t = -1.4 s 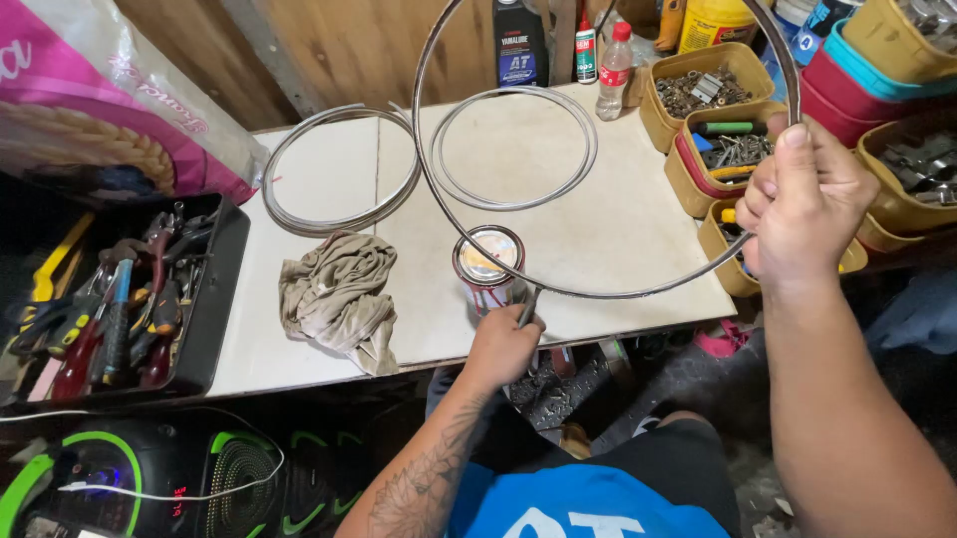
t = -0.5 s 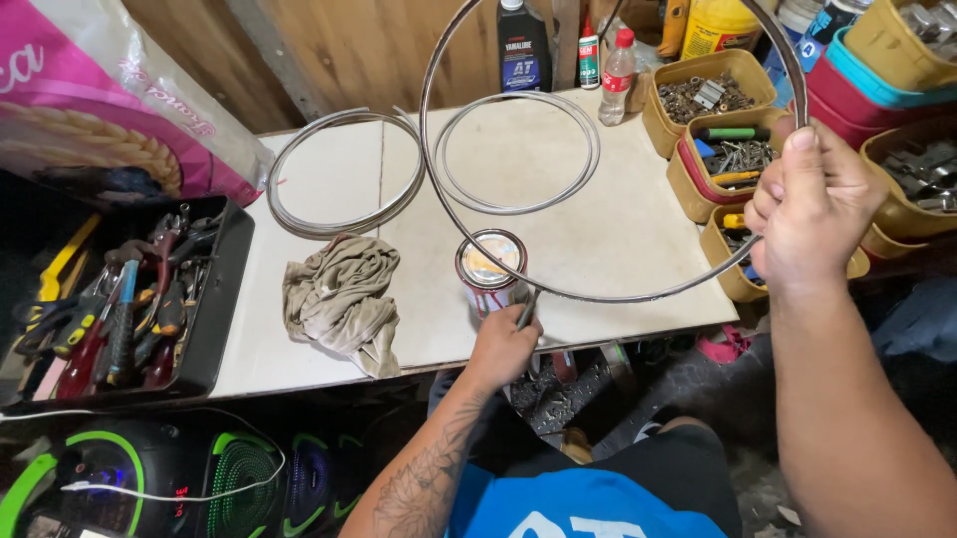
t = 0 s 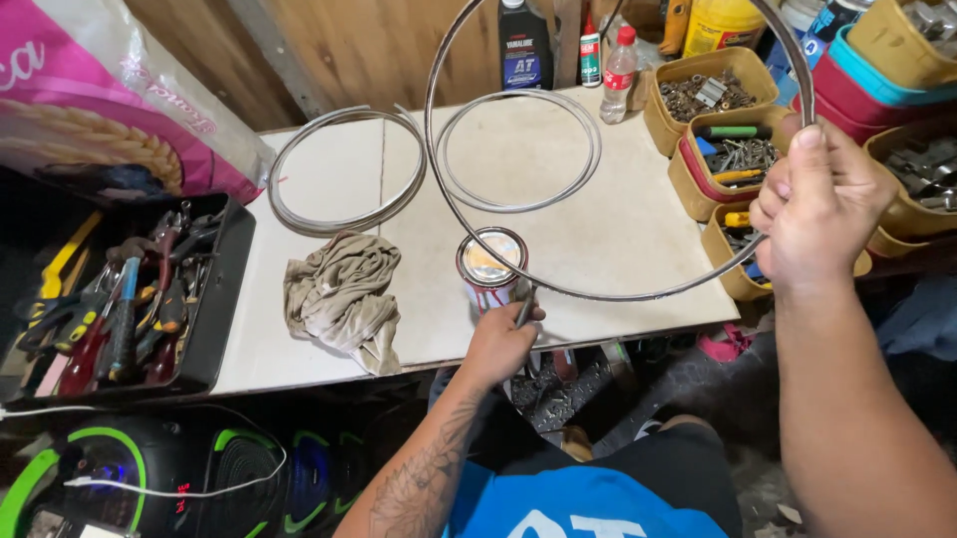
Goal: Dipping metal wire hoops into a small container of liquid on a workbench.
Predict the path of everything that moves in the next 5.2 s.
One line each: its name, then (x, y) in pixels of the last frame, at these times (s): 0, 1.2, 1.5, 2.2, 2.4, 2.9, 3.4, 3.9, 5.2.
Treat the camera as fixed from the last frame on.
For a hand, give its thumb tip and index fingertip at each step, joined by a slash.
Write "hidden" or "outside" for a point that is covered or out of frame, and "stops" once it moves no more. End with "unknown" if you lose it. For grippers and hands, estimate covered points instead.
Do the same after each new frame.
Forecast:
large dark metal wire hoop: (618, 123) (618, 120) (622, 121) (623, 125) (624, 124) (628, 125) (623, 123) (631, 129) (636, 132)
slim metal pliers: (525, 309) (547, 315) (558, 321) (546, 322) (548, 318) (546, 317) (537, 313) stops
left hand: (531, 326)/(543, 316) (553, 332)/(563, 336) (565, 340)/(571, 343) (548, 343)/(563, 336) (551, 335)/(566, 332) (547, 336)/(566, 327) (541, 327)/(536, 342) (544, 332)/(554, 325) (532, 332)/(542, 337)
right hand: (810, 127)/(798, 181) (811, 83)/(803, 60) (820, 130)/(813, 109) (817, 130)/(799, 128) (825, 133)/(807, 118) (826, 133)/(807, 127) (820, 130)/(796, 153) (828, 123)/(810, 147) (830, 115)/(823, 170)

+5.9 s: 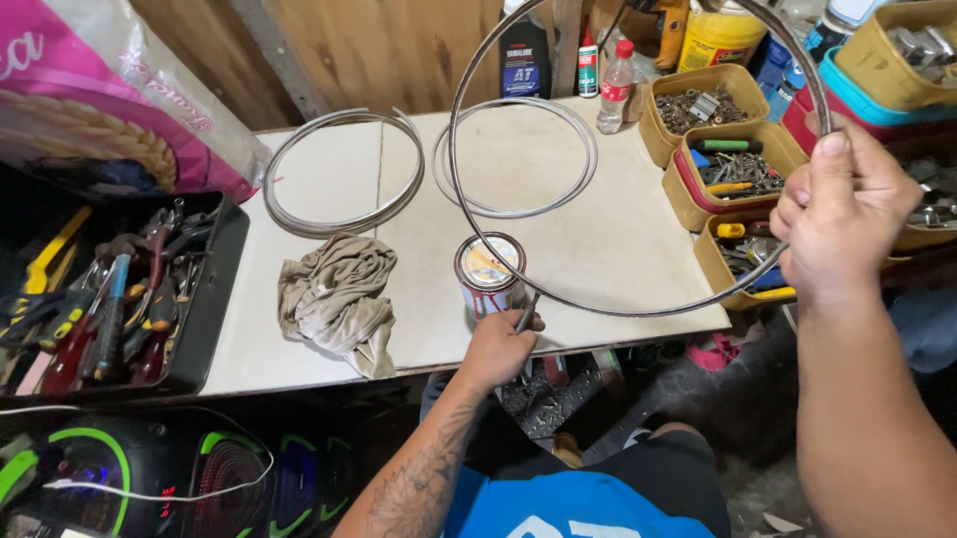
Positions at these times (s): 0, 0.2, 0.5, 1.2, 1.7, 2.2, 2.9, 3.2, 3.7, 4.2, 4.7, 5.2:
large dark metal wire hoop: (639, 143) (639, 143) (637, 143) (630, 143) (619, 134) (618, 136) (620, 136) (620, 139) (620, 138) (621, 140) (625, 143) (629, 145)
slim metal pliers: (526, 317) (524, 317) (528, 321) (541, 326) (547, 326) (533, 324) (531, 322) (531, 324) (532, 323) (527, 321) stops
left hand: (527, 335)/(542, 330) (529, 333)/(528, 344) (533, 336)/(544, 328) (544, 346)/(557, 343) (549, 346)/(566, 339) (536, 343)/(548, 344) (531, 342)/(538, 345) (538, 342)/(546, 326) (540, 342)/(549, 328) (524, 344)/(539, 343) (528, 335)/(528, 347) (523, 334)/(536, 335)
right hand: (828, 133)/(817, 178) (827, 128)/(812, 169) (825, 120)/(803, 117) (813, 146)/(794, 130) (809, 145)/(791, 188) (810, 142)/(789, 188) (808, 139)/(796, 193) (810, 142)/(798, 192) (814, 139)/(800, 190) (813, 135)/(803, 191) (815, 135)/(803, 193) (824, 131)/(814, 187)

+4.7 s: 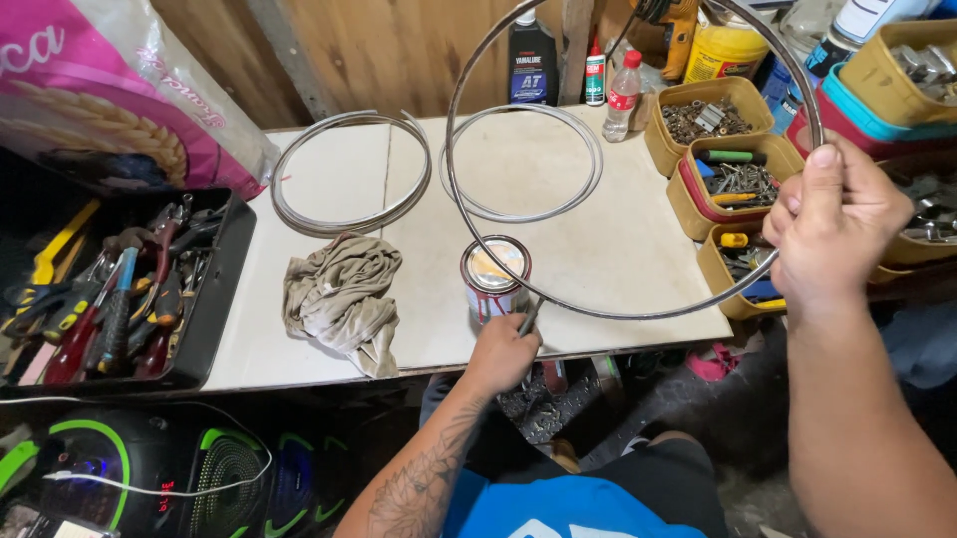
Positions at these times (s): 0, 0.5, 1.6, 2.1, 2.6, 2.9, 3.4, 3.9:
slim metal pliers: (529, 321) (527, 319) (526, 320) (526, 323) (531, 323) (542, 324) (549, 325) (536, 320)
left hand: (533, 337)/(533, 349) (528, 336)/(541, 338) (527, 336)/(541, 331) (523, 343)/(544, 333) (535, 340)/(538, 351) (548, 344)/(557, 347) (551, 345)/(567, 336) (539, 339)/(549, 341)
right hand: (823, 146)/(810, 202) (832, 143)/(821, 197) (831, 133)/(808, 172) (833, 133)/(811, 157) (838, 126)/(822, 136) (824, 145)/(792, 139) (833, 167)/(787, 185) (828, 167)/(782, 186)

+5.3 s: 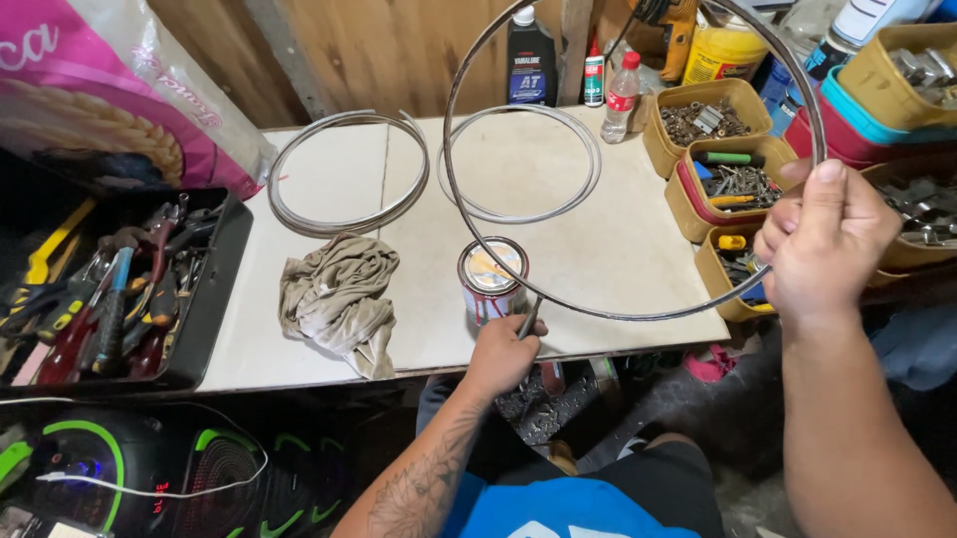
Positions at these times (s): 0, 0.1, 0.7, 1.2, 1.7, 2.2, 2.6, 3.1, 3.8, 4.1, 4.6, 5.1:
large dark metal wire hoop: (634, 148) (634, 148) (640, 151) (642, 154) (647, 156) (651, 160) (650, 160) (650, 169) stops
left hand: (529, 339)/(544, 334) (532, 332)/(532, 347) (529, 333)/(533, 345) (526, 338)/(540, 330) (528, 337)/(541, 330) (528, 339)/(542, 333) (527, 331)/(530, 344) (525, 347)/(544, 336) (518, 344)/(534, 340) (518, 341)/(524, 351) (519, 344)/(535, 336) (524, 340)/(526, 350)
right hand: (832, 162)/(785, 183) (833, 162)/(784, 185) (841, 159)/(793, 181) (841, 155)/(801, 175) (848, 149)/(810, 177) (849, 148)/(806, 174) (844, 141)/(802, 167) (828, 122)/(792, 143) (841, 126)/(801, 153) stops

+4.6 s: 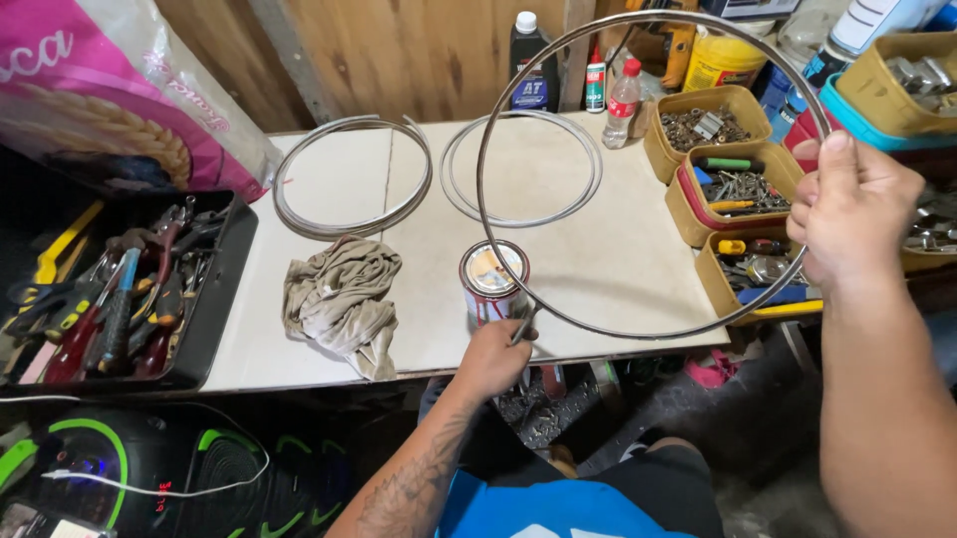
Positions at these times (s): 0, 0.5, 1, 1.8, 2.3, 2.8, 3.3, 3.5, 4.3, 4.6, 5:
large dark metal wire hoop: (655, 175) (656, 177) (656, 181) (657, 187) (658, 186) (660, 189) (653, 188) (637, 164) (641, 160) stops
left hand: (521, 346)/(537, 338) (526, 342)/(527, 352) (522, 342)/(531, 350) (519, 346)/(529, 348) (520, 340)/(523, 345) (515, 340)/(522, 348) (524, 347)/(529, 356) (540, 351)/(548, 357) (536, 348)/(532, 361) (534, 353)/(551, 344) (533, 340)/(529, 357)
right hand: (836, 130)/(800, 157) (836, 130)/(799, 156) (836, 129)/(799, 158) (837, 135)/(801, 160) (838, 134)/(802, 161) (840, 134)/(804, 161) (828, 137)/(814, 108) (793, 167)/(780, 144) (815, 155)/(786, 167) stops

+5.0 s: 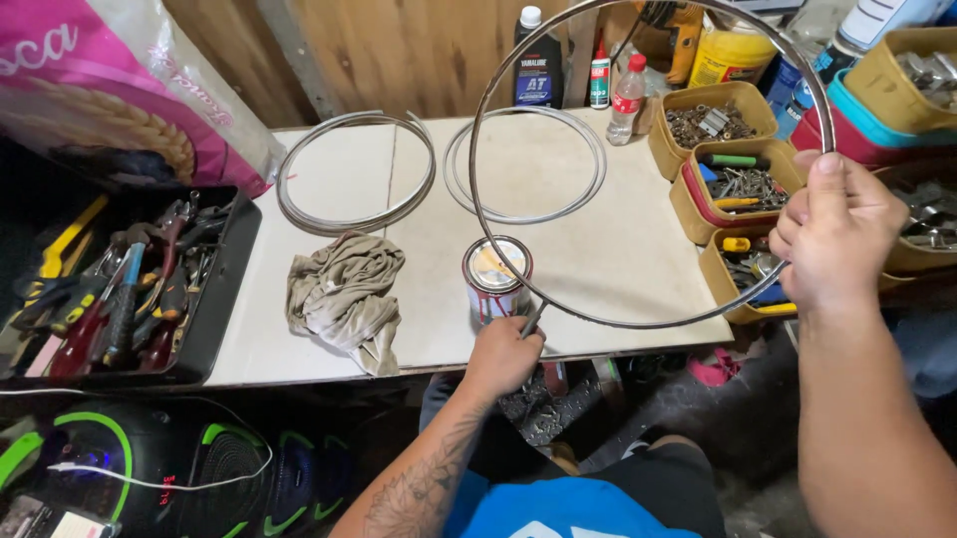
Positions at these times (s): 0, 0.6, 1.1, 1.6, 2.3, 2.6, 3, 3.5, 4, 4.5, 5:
large dark metal wire hoop: (650, 158) (652, 161) (656, 162) (657, 164) (656, 177) (661, 173) (658, 172) (656, 174) (656, 178) (652, 155) (643, 148)
slim metal pliers: (532, 323) (529, 321) (527, 319) (527, 320) (524, 322) (522, 324) (522, 317) (518, 321) (520, 323) (558, 337) (547, 330)
left hand: (536, 335)/(531, 352) (528, 339)/(543, 335) (531, 335)/(531, 348) (525, 339)/(540, 334) (528, 340)/(527, 351) (521, 341)/(536, 335) (524, 332)/(528, 344) (518, 339)/(531, 334) (523, 339)/(523, 350) (556, 360)/(574, 354) (550, 347)/(564, 342)
right hand: (830, 153)/(800, 165) (829, 151)/(801, 166) (835, 145)/(804, 160) (834, 144)/(805, 161) (828, 151)/(800, 163) (831, 144)/(802, 159) (832, 137)/(803, 154) (829, 133)/(801, 150) (825, 129)/(801, 146) (809, 157)/(800, 145) (820, 155)/(795, 162)

